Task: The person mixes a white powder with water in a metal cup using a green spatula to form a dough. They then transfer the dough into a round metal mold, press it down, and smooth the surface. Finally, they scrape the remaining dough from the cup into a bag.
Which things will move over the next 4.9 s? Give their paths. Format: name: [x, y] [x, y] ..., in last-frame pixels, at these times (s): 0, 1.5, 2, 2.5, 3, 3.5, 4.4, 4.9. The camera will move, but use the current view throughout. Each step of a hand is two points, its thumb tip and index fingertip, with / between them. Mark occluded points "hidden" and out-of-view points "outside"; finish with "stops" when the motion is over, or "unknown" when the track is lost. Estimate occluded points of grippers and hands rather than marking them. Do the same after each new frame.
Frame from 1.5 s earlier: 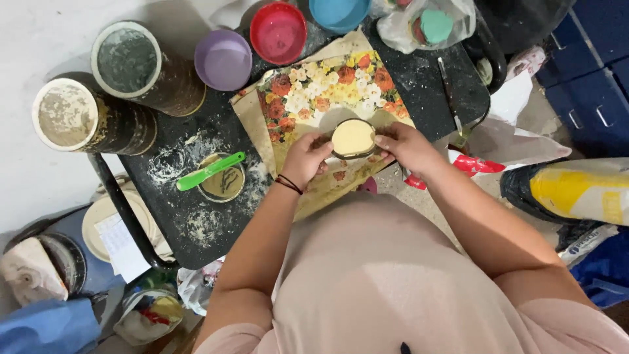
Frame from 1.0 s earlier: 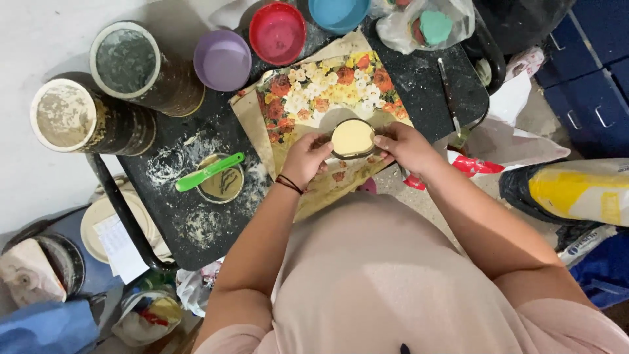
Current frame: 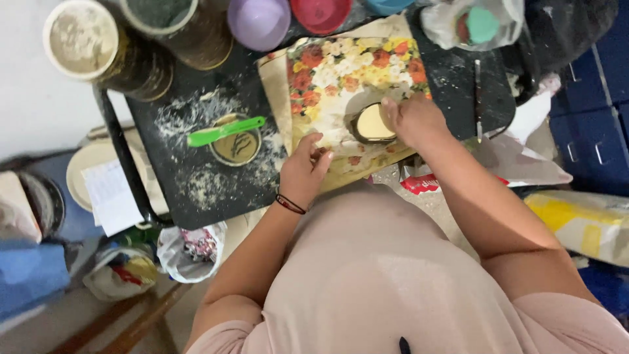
left hand: [329, 153]/[319, 137] [266, 152]/[233, 102] [348, 133]/[341, 119] [360, 126]/[349, 120] stops
right hand: [384, 104]/[403, 123] [304, 158]/[285, 151] [408, 120]/[408, 118] [399, 124]/[400, 125] [406, 125]/[406, 126] stops

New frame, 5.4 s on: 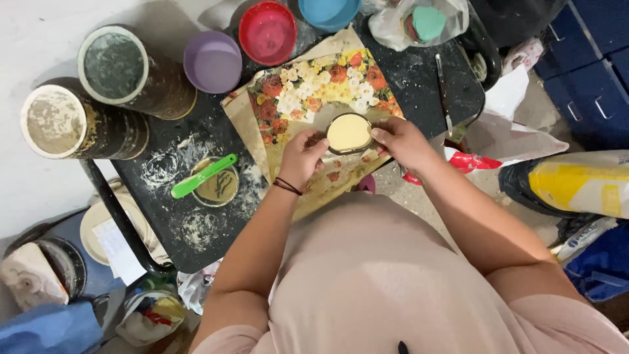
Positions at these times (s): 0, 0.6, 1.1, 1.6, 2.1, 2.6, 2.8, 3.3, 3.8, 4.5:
round metal mold filled with cream paste: [349, 134] [348, 134] [349, 132] [349, 132] [348, 133] [346, 135] [347, 131] [347, 136] [346, 135] [335, 144]
left hand: [327, 140]/[320, 138] [327, 140]/[319, 137] [329, 140]/[319, 136] [328, 138]/[320, 135] [327, 140]/[319, 137] [326, 140]/[319, 137] [326, 137]/[317, 135] [326, 142]/[319, 139] [306, 162]/[294, 149] [257, 200]/[204, 158]
right hand: [374, 130]/[376, 130] [373, 131]/[377, 130] [372, 127]/[376, 130] [372, 128]/[374, 130] [371, 130]/[374, 133] [368, 131]/[372, 134] [367, 126]/[371, 128] [372, 132]/[374, 132] [360, 117]/[378, 129] [249, 193]/[233, 187]

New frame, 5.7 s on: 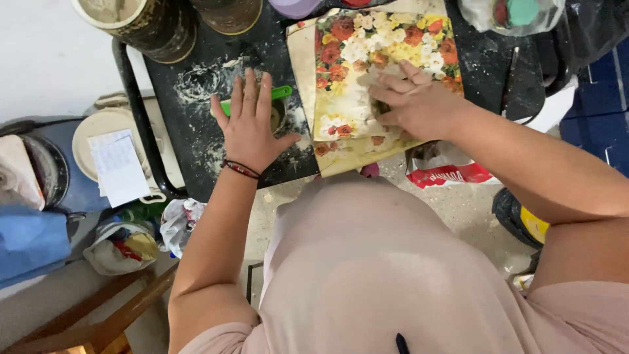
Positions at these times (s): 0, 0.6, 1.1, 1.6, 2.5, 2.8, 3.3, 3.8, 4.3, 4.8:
round metal mold filled with cream paste: [393, 103] [409, 101] stops
left hand: [299, 137]/[267, 76] [367, 136]/[352, 86] [385, 104]/[375, 99] [388, 100]/[380, 99] [388, 103]/[377, 101] [388, 105]/[376, 102] [390, 105]/[376, 101] [390, 105]/[372, 101] [388, 104]/[378, 101] [388, 104]/[377, 101]
right hand: [409, 126]/[378, 122] [455, 69]/[451, 75] [430, 102]/[429, 106] [433, 104]/[431, 106] [436, 106]/[435, 107] [439, 106]/[437, 107] [434, 107]/[433, 107] stops

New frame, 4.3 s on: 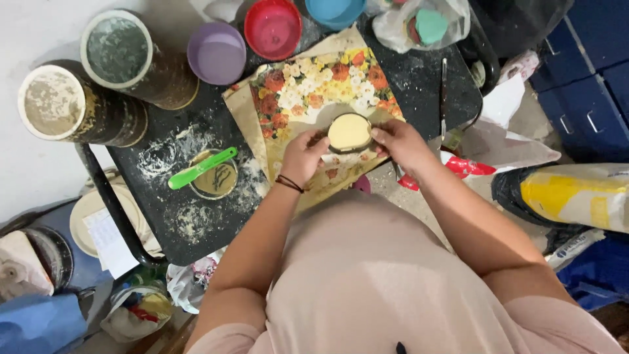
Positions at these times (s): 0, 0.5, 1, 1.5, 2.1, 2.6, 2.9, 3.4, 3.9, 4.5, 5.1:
thin knife with dark handle: [443, 98] [443, 98] [443, 98] [443, 98] [443, 98] [446, 94] [439, 96] [402, 120] [399, 121] [390, 118] [430, 89]
left hand: [328, 139]/[322, 135] [328, 138]/[321, 135] [328, 134]/[319, 132] [326, 139]/[319, 135] [307, 178]/[299, 159] [294, 195]/[286, 177] [317, 188]/[314, 170] stops
right hand: [372, 131]/[375, 132] [372, 129]/[375, 130] [372, 128]/[377, 127] [369, 129]/[371, 132] [354, 146]/[357, 97] [435, 111]/[458, 99] [427, 110]/[433, 100] [382, 126]/[387, 118] [382, 127]/[388, 119] [372, 122]/[377, 114] [424, 94]/[424, 90]

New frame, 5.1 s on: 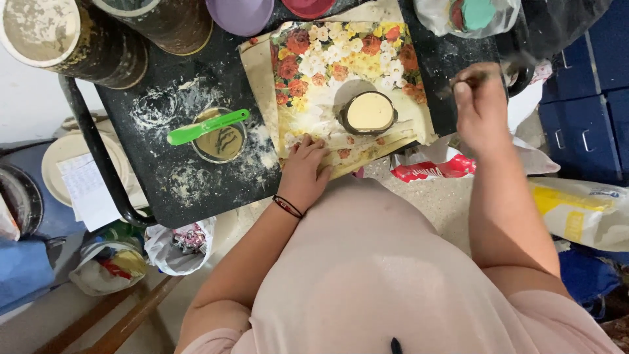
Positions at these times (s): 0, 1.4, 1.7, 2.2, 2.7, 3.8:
round metal mold filled with cream paste: [369, 113] [372, 112] [371, 115] [370, 115] [372, 111] [359, 122]
left hand: [331, 168]/[329, 152] [349, 112]/[340, 109] [349, 117]/[339, 115] [346, 115]/[336, 114] [347, 112]/[336, 109] [257, 165]/[200, 106]
right hand: [464, 83]/[464, 79] [394, 114]/[396, 114] [395, 116]/[396, 117] [391, 117]/[394, 117] [392, 112]/[395, 114] [254, 151]/[240, 143]

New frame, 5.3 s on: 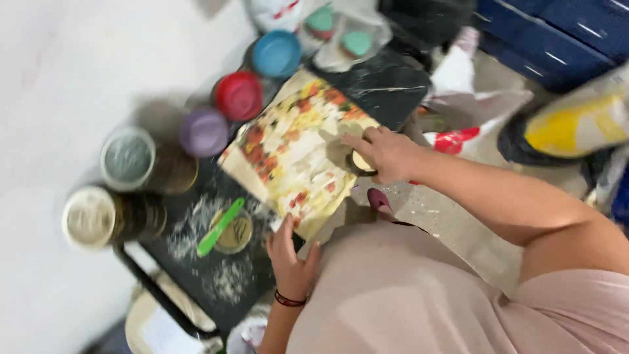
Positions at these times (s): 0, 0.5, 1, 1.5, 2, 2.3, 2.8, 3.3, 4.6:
round metal mold filled with cream paste: [364, 160] [552, 191] outside outside outside outside outside outside hidden
left hand: [316, 243]/[293, 215] [416, 214]/[407, 181] [592, 183]/[599, 142] outside outside outside outside outside outside
right hand: [373, 180]/[343, 136] [535, 215]/[543, 157] outside outside outside outside outside outside [370, 201]/[392, 194]

